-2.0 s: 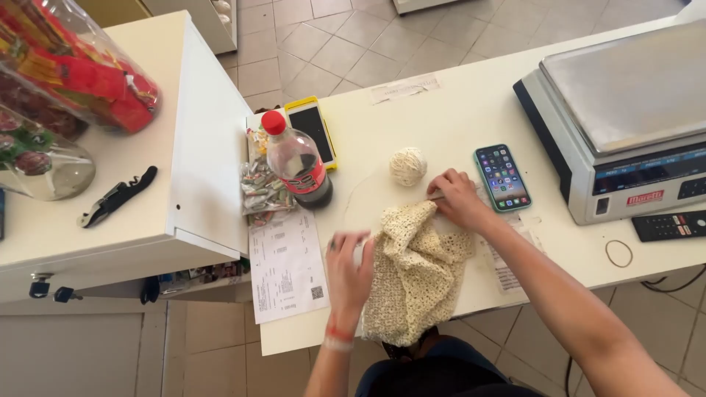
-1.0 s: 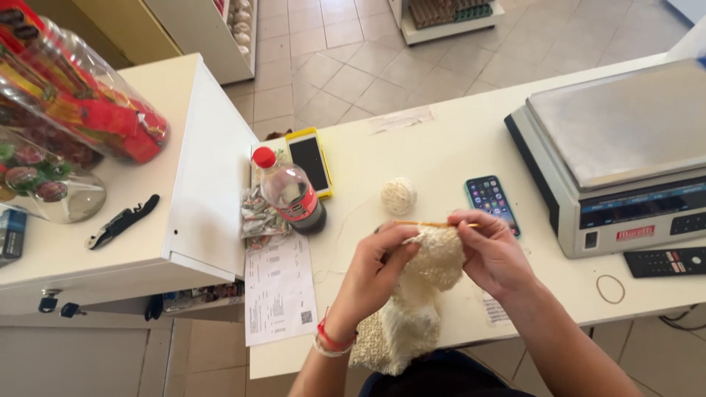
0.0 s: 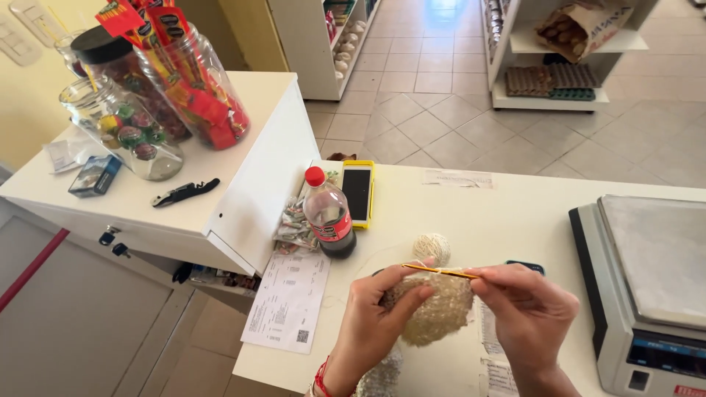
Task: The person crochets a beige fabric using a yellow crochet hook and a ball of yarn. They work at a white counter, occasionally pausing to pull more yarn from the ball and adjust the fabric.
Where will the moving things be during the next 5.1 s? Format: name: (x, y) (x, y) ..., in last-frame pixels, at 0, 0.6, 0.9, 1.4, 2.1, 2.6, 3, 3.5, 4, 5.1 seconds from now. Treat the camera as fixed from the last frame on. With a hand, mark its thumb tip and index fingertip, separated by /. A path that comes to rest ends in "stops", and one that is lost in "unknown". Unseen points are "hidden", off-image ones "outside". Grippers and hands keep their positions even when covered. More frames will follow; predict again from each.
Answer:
beige crocheted fabric: (426, 311) (491, 302) (486, 313) (469, 318) (459, 311) (457, 312) (473, 312) (467, 315) (451, 312) (462, 317)
yellow crochet hook: (443, 271) (469, 269) (458, 282) (450, 287) (458, 276) (469, 275) (471, 274) (471, 284) (461, 265) (471, 301)
left hand: (431, 291)/(433, 269) (479, 290)/(458, 253) (470, 300)/(451, 255) (452, 304)/(435, 270) (447, 294)/(434, 299) (424, 287)/(437, 277) (449, 292)/(446, 270) (443, 294)/(438, 281) (441, 294)/(438, 299) (448, 288)/(450, 282)
right hand: (474, 285)/(483, 276) (483, 270)/(482, 268) (476, 282)/(466, 279) (470, 286)/(468, 276) (468, 269)/(471, 272) (487, 256)/(483, 270) (475, 268)/(479, 272) (471, 289)/(470, 285) (463, 262)/(459, 263) (457, 293)/(468, 296)

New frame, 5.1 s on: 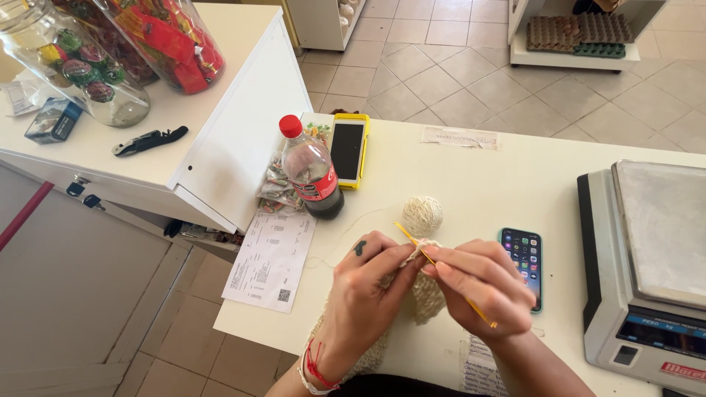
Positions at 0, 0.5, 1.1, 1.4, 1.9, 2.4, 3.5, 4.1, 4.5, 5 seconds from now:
beige crocheted fabric: (422, 293) (428, 280) (431, 285) (439, 305) (431, 305) (423, 287) (419, 292) (420, 291) (415, 297) (426, 293)
yellow crochet hook: (443, 272) (477, 236) (459, 262) (485, 236) (448, 241) (451, 246) (449, 265) (449, 252) (436, 263) (464, 230)
left hand: (420, 257)/(422, 250) (418, 261)/(424, 238) (423, 265)/(426, 234) (429, 286)/(429, 290) (424, 282)/(422, 285) (424, 278)/(410, 271) (405, 272)/(403, 271) (399, 265)/(394, 244) (405, 268)/(406, 251) (411, 278)/(415, 278)
right hand: (429, 263)/(440, 267) (481, 234)/(488, 229) (458, 255)/(462, 262) (489, 234)/(493, 227) (456, 229)/(463, 237) (447, 249)/(449, 245) (432, 270)/(445, 267) (448, 251)/(466, 251) (436, 262)/(437, 271) (468, 228)/(472, 218)

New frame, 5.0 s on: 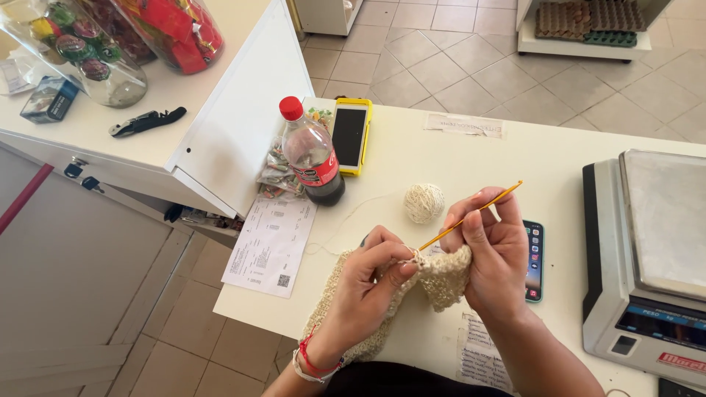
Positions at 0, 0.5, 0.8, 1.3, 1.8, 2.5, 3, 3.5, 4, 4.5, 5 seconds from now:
beige crocheted fabric: (428, 280) (428, 286) (416, 278) (408, 282) (405, 290) (413, 286) (415, 286) (414, 285) (418, 283) (427, 282) (416, 289)
yellow crochet hook: (469, 217) (455, 223) (437, 230) (444, 223) (444, 270) (477, 242) (457, 254) (453, 245) (453, 226) (461, 217) (472, 244)
left hand: (413, 264)/(417, 264) (415, 266)/(419, 273) (414, 259)/(410, 253) (399, 263)/(399, 263) (399, 259)/(390, 257) (401, 265)/(401, 262) (404, 270)/(406, 258) (395, 252)/(394, 240) (399, 263)/(402, 252) (412, 272)/(418, 267) (408, 262)/(398, 263)
right hand: (473, 215)/(478, 204) (458, 212)/(464, 210) (444, 225)/(443, 227) (442, 219)/(441, 223) (431, 266)/(438, 262) (474, 241)/(484, 236) (452, 247)/(465, 253) (452, 239)/(466, 247) (459, 222)/(462, 222) (469, 205)/(469, 210) (464, 241)/(473, 240)

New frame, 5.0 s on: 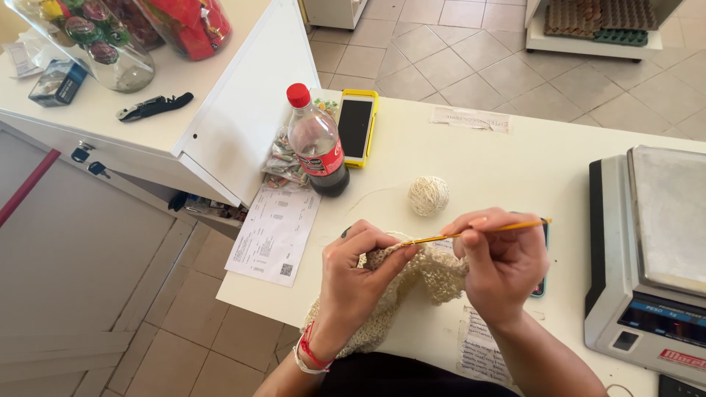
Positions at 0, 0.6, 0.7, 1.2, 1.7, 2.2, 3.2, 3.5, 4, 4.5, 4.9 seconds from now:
beige crocheted fabric: (421, 276) (415, 277) (409, 280) (426, 270) (416, 277) (438, 278) (427, 271) (426, 273) (421, 275) (409, 276) (424, 272)
yellow crochet hook: (479, 232) (465, 266) (442, 272) (468, 215) (443, 256) (478, 214) (479, 211) (477, 221) (485, 255) (441, 273) (486, 246)
left hand: (414, 250)/(404, 250) (410, 246)/(398, 244) (412, 246)/(401, 241) (411, 251)/(411, 243) (410, 244)/(414, 232) (418, 266)/(424, 268) (419, 255)/(411, 246) (420, 253)/(409, 244) (414, 249)/(405, 243) stops
right hand: (471, 228)/(481, 228) (445, 257)/(459, 263) (421, 263)/(437, 263) (475, 210)/(481, 208) (443, 249)/(433, 256) (487, 205)/(488, 205) (490, 204)/(490, 206) (485, 220)/(484, 217) (475, 249)/(491, 250) (428, 265)/(443, 266) (479, 242)/(492, 239)

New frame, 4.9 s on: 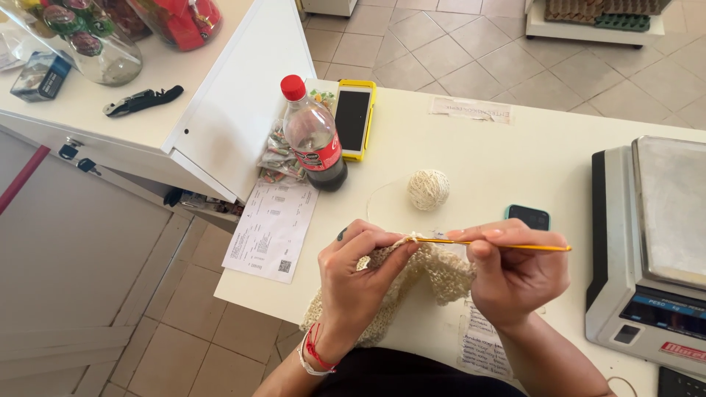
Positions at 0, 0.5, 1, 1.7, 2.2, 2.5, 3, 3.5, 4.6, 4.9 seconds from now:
beige crocheted fabric: (426, 271) (415, 274) (426, 265) (424, 269) (438, 275) (429, 272) (427, 273) (406, 277) (406, 278) (423, 276)
yellow crochet hook: (490, 245) (437, 249) (463, 210) (464, 214) (464, 210) (461, 215) (483, 237) (428, 250) (438, 240) (465, 216)
left hand: (413, 244)/(403, 239) (412, 247)/(406, 239) (408, 243)/(407, 233) (407, 251)/(410, 242) (415, 263)/(420, 271) (424, 260)/(412, 259) (421, 249)/(410, 249) (411, 245)/(406, 233) (400, 241)/(401, 227) (409, 261)/(408, 261)
right hand: (483, 240)/(496, 237) (433, 254)/(441, 247) (469, 206)/(473, 207) (472, 211)/(476, 211) (473, 196)/(471, 195) (466, 209)/(470, 213) (474, 234)/(482, 232) (419, 255)/(422, 250) (442, 233)/(430, 247) (474, 212)/(474, 212)

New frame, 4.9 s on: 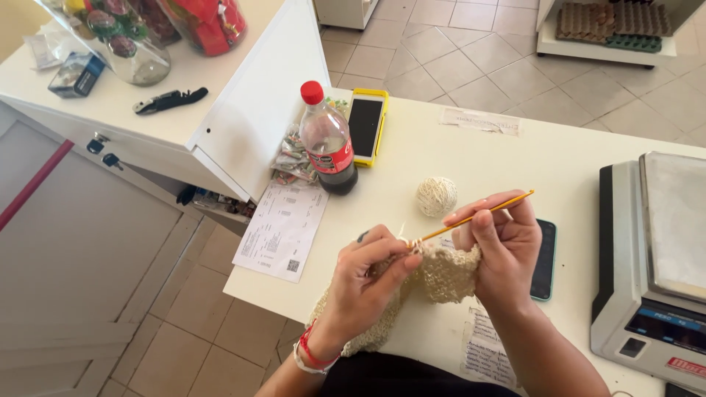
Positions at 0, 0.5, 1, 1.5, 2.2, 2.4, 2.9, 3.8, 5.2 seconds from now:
beige crocheted fabric: (430, 273) (435, 273) (423, 284) (421, 272) (465, 276) (483, 285) (429, 285) (439, 271) (443, 270)
yellow crochet hook: (472, 217) (450, 213) (434, 226) (437, 213) (538, 222) (544, 220) (465, 200) (497, 215) (482, 224)
left hand: (417, 258)/(415, 259) (414, 255)/(415, 263) (398, 265)/(404, 257) (392, 241)/(392, 248) (463, 248)/(453, 246) (479, 227)/(473, 234) (429, 251)/(420, 237) (427, 245)/(428, 237) (431, 242)/(437, 227)
right hand: (481, 213)/(481, 213) (457, 200)/(457, 208) (441, 215)/(444, 223) (430, 235)/(440, 219) (518, 243)/(531, 220) (547, 247)/(485, 191) (453, 196)/(453, 204) (480, 213)/(491, 215) (468, 226)/(486, 226)

